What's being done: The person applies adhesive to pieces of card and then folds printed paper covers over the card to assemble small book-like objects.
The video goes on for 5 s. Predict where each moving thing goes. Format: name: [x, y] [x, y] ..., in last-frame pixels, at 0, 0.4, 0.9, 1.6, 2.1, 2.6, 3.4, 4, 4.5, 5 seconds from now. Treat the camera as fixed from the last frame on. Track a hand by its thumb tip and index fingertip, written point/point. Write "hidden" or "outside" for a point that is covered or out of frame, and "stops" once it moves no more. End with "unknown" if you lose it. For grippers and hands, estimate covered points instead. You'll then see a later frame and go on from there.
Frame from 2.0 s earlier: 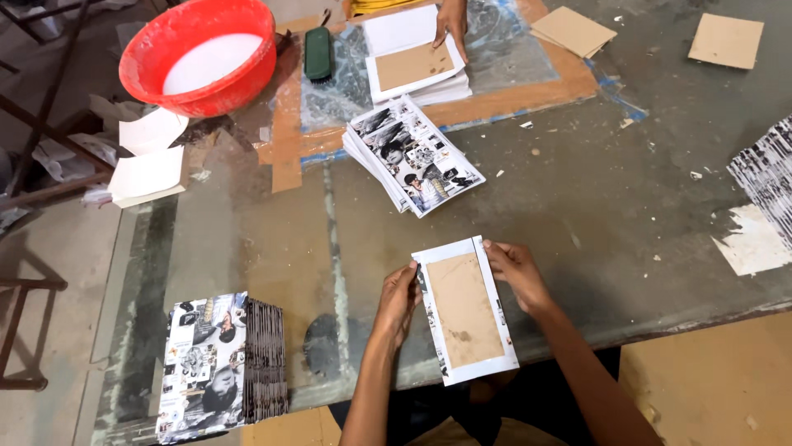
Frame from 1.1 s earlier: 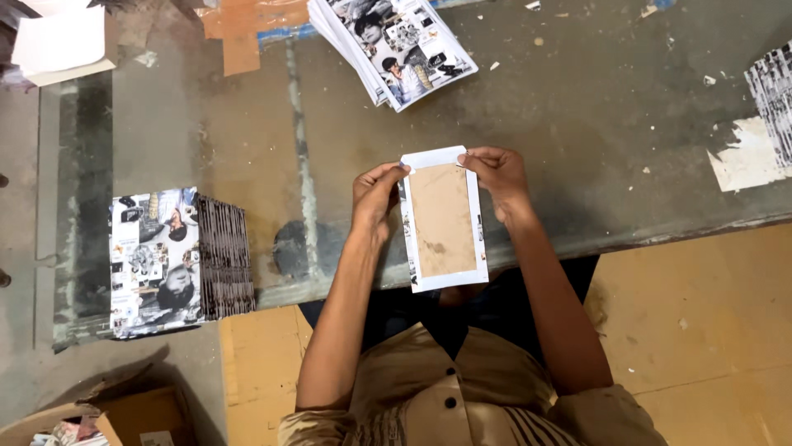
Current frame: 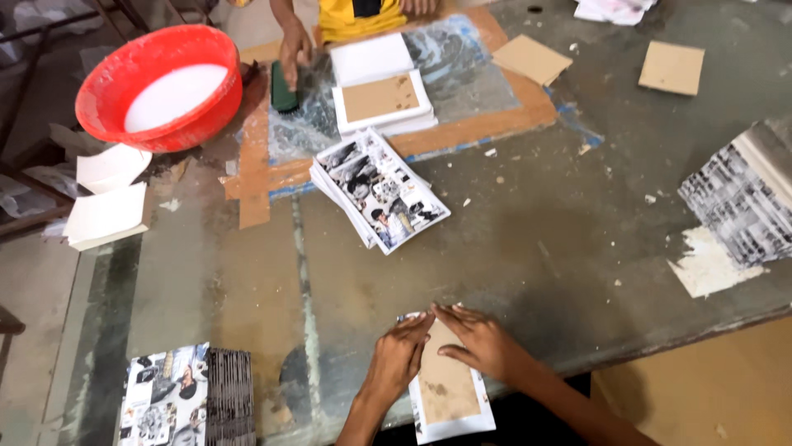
card wrapped in printed photo-collage cover: [447, 375] [447, 371] [435, 359] [427, 358] [430, 365] [451, 318] [434, 334] [441, 333] [431, 331] [432, 347]
left hand: [422, 338]/[429, 315] [430, 334]/[435, 319] [448, 262]/[437, 235] [473, 259]/[461, 237] [433, 268]/[421, 286] [428, 274]/[426, 279] [391, 279]/[409, 291] [391, 282]/[402, 282] [394, 287]/[406, 292] [402, 308]/[409, 302]
right hand: [440, 352]/[436, 306] [440, 343]/[438, 306] [425, 366]/[442, 312] [419, 365]/[464, 294] [422, 374]/[458, 306] [454, 355]/[523, 306] [459, 268]/[442, 278] [464, 279]/[452, 277] [448, 275]/[443, 272] [452, 299]/[447, 283]

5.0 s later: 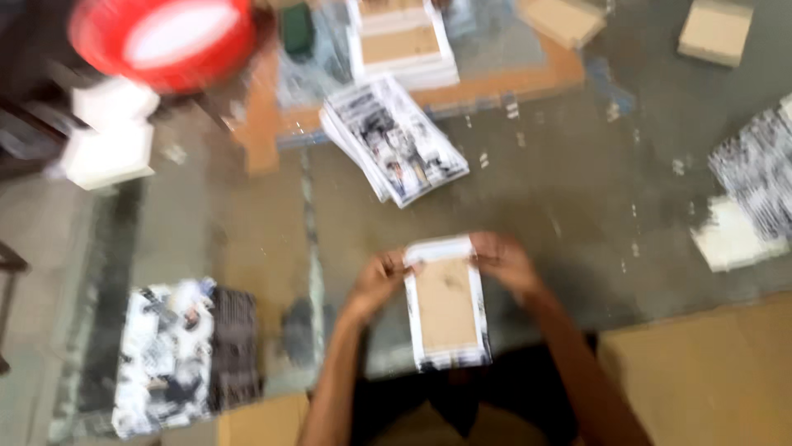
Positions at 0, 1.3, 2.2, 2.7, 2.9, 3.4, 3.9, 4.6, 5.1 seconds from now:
card wrapped in printed photo-collage cover: [447, 304] [445, 321] [448, 323] [438, 332] [441, 332] [452, 312] [94, 287] [186, 352] [186, 352]
card wrapped in printed photo-collage cover: [398, 138] [398, 138] [398, 138] [398, 138] [398, 138] [398, 138] [398, 138] [398, 138] [396, 117]
left hand: [417, 263]/[425, 257] [415, 294]/[427, 273] [472, 247]/[461, 214] [489, 237]/[491, 210] [488, 254]/[486, 229] [474, 259]/[448, 260] [50, 393]/[15, 362] [363, 245]/[347, 219] [430, 162]/[439, 127]
right hand: [470, 256]/[465, 239] [442, 315]/[437, 268] [442, 331]/[470, 257] [436, 330]/[479, 248] [435, 334]/[478, 252] [444, 350]/[482, 271] [472, 284]/[516, 249] [479, 293]/[502, 267] [468, 303]/[487, 274]

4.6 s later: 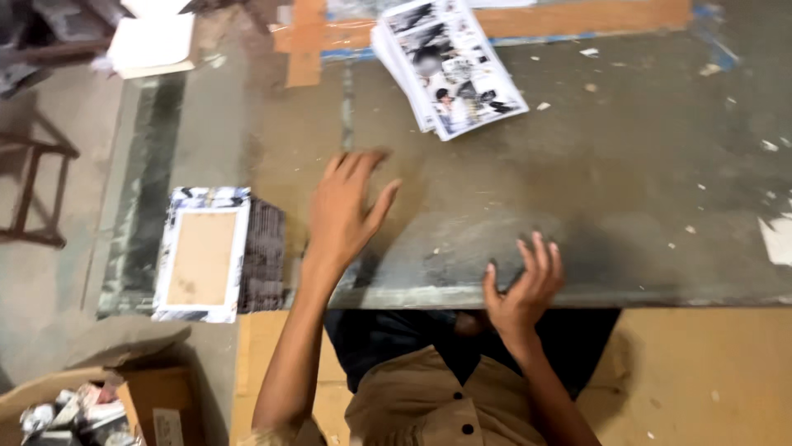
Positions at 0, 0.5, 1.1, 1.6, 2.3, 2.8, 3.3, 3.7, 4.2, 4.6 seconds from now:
card wrapped in printed photo-collage cover: [453, 64] [459, 63] [505, 285] [486, 281] [493, 237] [494, 227] [501, 241] [488, 247] [508, 237] [493, 286]
left hand: [393, 189]/[382, 159] [476, 119]/[494, 84] [450, 254]/[455, 209] [454, 262]/[481, 236] [462, 233]/[480, 198] [473, 216]/[481, 186] [484, 256]/[445, 198] [494, 231]/[473, 201] [466, 243]/[465, 234] [460, 284]/[496, 259]
right hand: [495, 262]/[525, 241] [482, 270]/[508, 245] [528, 285]/[518, 277] [510, 252]/[507, 225] [493, 229]/[488, 201] [483, 239]/[500, 201] [507, 258]/[563, 210] [463, 267]/[508, 202] [506, 266]/[523, 244] [515, 275]/[505, 248]

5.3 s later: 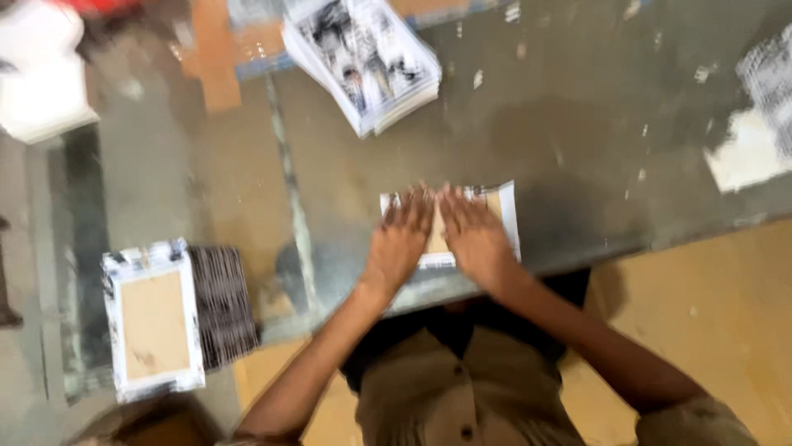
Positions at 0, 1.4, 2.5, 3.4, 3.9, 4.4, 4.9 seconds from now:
card wrapped in printed photo-collage cover: [449, 225] [450, 242] [447, 252] [444, 259] [445, 264] [440, 250] [437, 254]
left hand: [418, 222]/[427, 189] [426, 236]/[432, 218] [417, 204]/[421, 200] [424, 227]/[428, 191] [421, 231]/[431, 208] [379, 108]/[396, 104] [455, 134]/[439, 109]
right hand: [444, 231]/[448, 192] [480, 195]/[466, 201] [464, 194]/[457, 201] [465, 208]/[463, 200] [446, 250]/[441, 201] [437, 265]/[440, 210] [431, 264]/[470, 189]

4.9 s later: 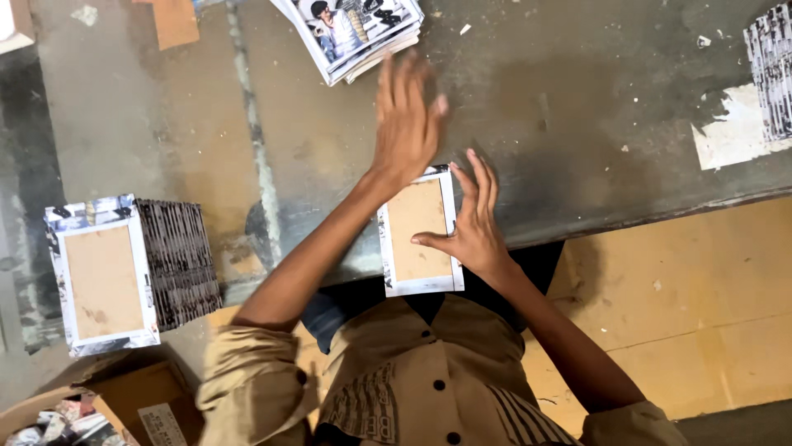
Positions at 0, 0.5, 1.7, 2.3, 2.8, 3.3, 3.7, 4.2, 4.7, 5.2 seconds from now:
card wrapped in printed photo-collage cover: [418, 230] [415, 232] [416, 177] [420, 182] [422, 185] [412, 186] [415, 189] [402, 185] [404, 181] [406, 196]
left hand: [442, 96]/[425, 63] [491, 131]/[482, 108] [366, 144]/[391, 151] [357, 131]/[377, 153] [358, 133]/[376, 157] [363, 132]/[382, 151] [351, 130]/[367, 151] [359, 128]/[369, 147] [368, 138]/[374, 138] [356, 156]/[367, 143]
right hand: [412, 241]/[456, 160] [408, 241]/[463, 162] [455, 114]/[437, 126] [457, 110]/[444, 124] [456, 113]/[445, 130] [452, 113]/[441, 123] [434, 115]/[420, 130] [427, 125]/[417, 123] [421, 132]/[416, 116] [416, 153]/[414, 131]

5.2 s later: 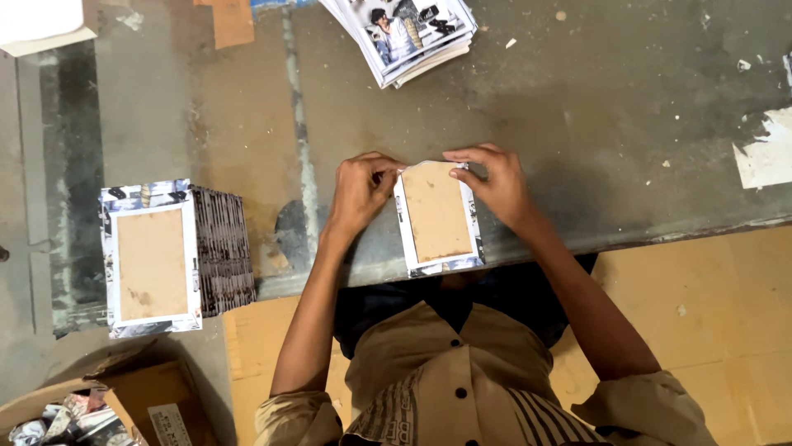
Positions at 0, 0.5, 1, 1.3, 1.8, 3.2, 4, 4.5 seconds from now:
card wrapped in printed photo-collage cover: [438, 217] [434, 216] [430, 216] [435, 218] [430, 212] [436, 208] [130, 255] [130, 255]
left hand: [391, 176]/[403, 163] [423, 193]/[428, 157] [416, 191]/[427, 169] [420, 184]/[426, 176] [455, 115]/[439, 82] [443, 159]/[412, 171] [111, 388]/[30, 332] [382, 78]/[389, 34]
right hand: [451, 175]/[449, 154] [445, 184]/[443, 159] [433, 199]/[431, 158] [437, 201]/[435, 168] [425, 232]/[463, 152] [440, 262]/[494, 188] [445, 245]/[479, 196] [443, 237]/[471, 186]

